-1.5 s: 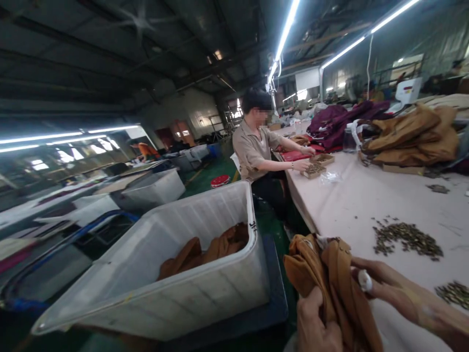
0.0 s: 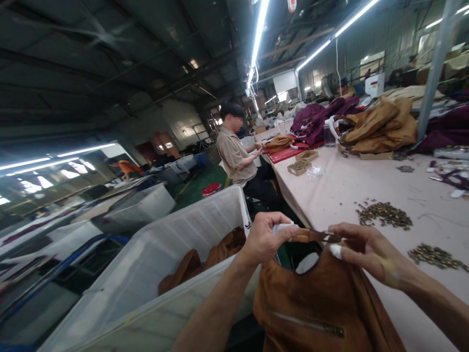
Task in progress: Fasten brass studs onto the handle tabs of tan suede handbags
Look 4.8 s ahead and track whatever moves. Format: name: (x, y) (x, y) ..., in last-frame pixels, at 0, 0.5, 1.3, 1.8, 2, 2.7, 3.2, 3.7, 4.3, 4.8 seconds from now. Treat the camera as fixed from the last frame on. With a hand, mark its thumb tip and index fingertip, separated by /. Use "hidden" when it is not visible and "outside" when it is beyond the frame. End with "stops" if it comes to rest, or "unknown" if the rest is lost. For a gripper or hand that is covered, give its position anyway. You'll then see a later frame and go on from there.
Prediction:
tan suede handbag: (326, 308) (335, 321) (336, 302) (327, 282) (335, 283) (328, 282) (327, 299) (328, 301) (324, 307) (325, 308)
left hand: (302, 229)/(294, 234) (319, 245)/(312, 240) (315, 235)/(322, 231) (313, 228)/(322, 225) (324, 249)/(323, 257) (325, 246)/(326, 259) (322, 249)/(324, 249) (321, 252)/(323, 250) (323, 252)/(325, 249) (324, 255)/(326, 248)
right hand: (336, 252)/(326, 237) (343, 255)/(334, 257) (346, 241)/(338, 233) (341, 233)/(334, 232) (350, 253)/(336, 254) (368, 226)/(367, 228) (372, 232)/(379, 238) (379, 238)/(381, 241) (331, 249)/(325, 250) (333, 249)/(328, 252)

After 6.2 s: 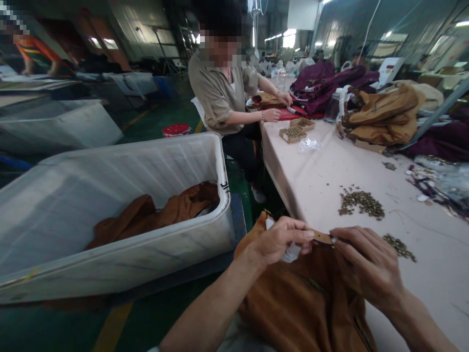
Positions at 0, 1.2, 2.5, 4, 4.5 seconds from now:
tan suede handbag: (304, 298) (325, 339) (318, 321) (315, 310) (318, 309)
left hand: (315, 241)/(319, 244) (370, 218)/(350, 218) (390, 261)/(377, 260) (388, 272)/(388, 274) (387, 276)/(398, 277)
right hand: (342, 249)/(335, 251) (415, 268)/(415, 260) (424, 266)/(417, 263) (405, 268)/(412, 276) (420, 283)/(399, 268)

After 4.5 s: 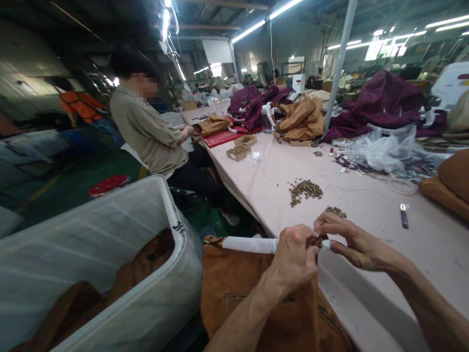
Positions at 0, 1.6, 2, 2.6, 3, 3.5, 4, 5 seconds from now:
tan suede handbag: (271, 308) (211, 302) (294, 325) (308, 330) (305, 313) (295, 284) (288, 283) (280, 302)
left hand: (315, 250)/(320, 247) (291, 257)/(295, 249) (294, 250)/(296, 249) (293, 258)/(293, 262) (291, 242)/(285, 249) (287, 235)/(277, 247) (290, 236)/(282, 247) (283, 248)/(282, 256)

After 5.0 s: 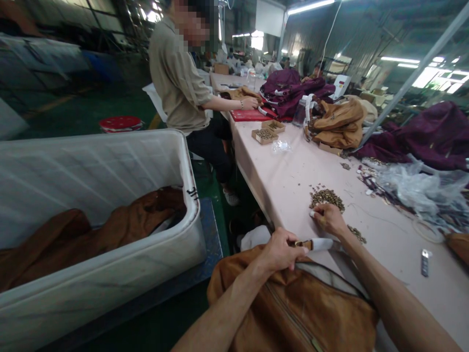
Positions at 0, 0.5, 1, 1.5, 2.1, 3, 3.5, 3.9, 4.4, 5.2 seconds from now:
tan suede handbag: (293, 308) (295, 311) (297, 308) (300, 309) (302, 311) (303, 307) (303, 309) (304, 311) (305, 313) (294, 315)
left hand: (308, 253)/(301, 260) (307, 251)/(301, 259) (307, 248)/(302, 254) (310, 248)/(309, 251) (305, 243)/(306, 239) (308, 243)/(308, 237) (308, 244)/(308, 238) (309, 247)/(310, 239) (309, 247)/(312, 242) (319, 266)/(316, 262)
right hand: (315, 215)/(315, 218) (318, 216)/(317, 217) (319, 217)/(316, 216) (320, 217)/(317, 219) (315, 238)/(313, 235) (314, 245)/(312, 243) (317, 244)/(316, 246) (320, 245)/(318, 245) (320, 243)/(316, 235) (355, 285)/(341, 265)

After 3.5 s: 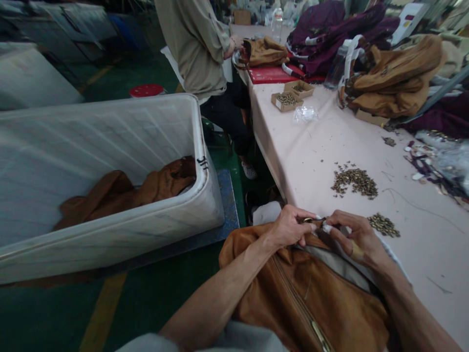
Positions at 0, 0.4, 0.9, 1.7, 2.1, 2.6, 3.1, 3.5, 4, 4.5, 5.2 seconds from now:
tan suede handbag: (302, 291) (304, 293) (304, 296) (290, 302) (292, 293) (299, 310) (297, 309) (294, 312) (293, 312) (293, 314) (297, 311)
left hand: (319, 228)/(320, 221) (319, 231)/(322, 223) (319, 232)/(324, 226) (328, 258)/(325, 252) (333, 262)/(333, 263) (327, 266)/(326, 263) (325, 265)/(326, 264) (324, 266)/(328, 266) (322, 267)/(325, 262) (318, 268)/(323, 252) (323, 262)/(319, 244)
right hand: (330, 229)/(328, 231) (333, 231)/(331, 230) (334, 229)/(330, 219) (371, 286)/(357, 260) (403, 236)/(401, 234) (404, 245)/(403, 239) (342, 269)/(334, 263) (340, 267)/(344, 269) (338, 265)/(330, 260) (330, 274)/(324, 270) (330, 264)/(337, 270)

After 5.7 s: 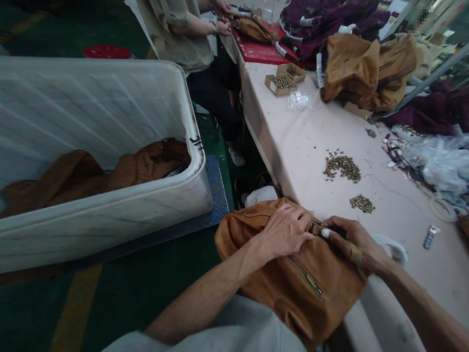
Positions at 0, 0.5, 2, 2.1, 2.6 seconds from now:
tan suede handbag: (297, 271) (299, 260) (292, 263) (294, 264) (296, 264)
left hand: (318, 240)/(307, 227) (306, 201)/(304, 201) (301, 203)/(296, 186) (302, 204)/(298, 192) (308, 202)/(306, 199)
right hand: (328, 233)/(325, 234) (317, 200)/(316, 199) (314, 172)/(315, 156) (319, 185)/(316, 174) (364, 218)/(367, 202)

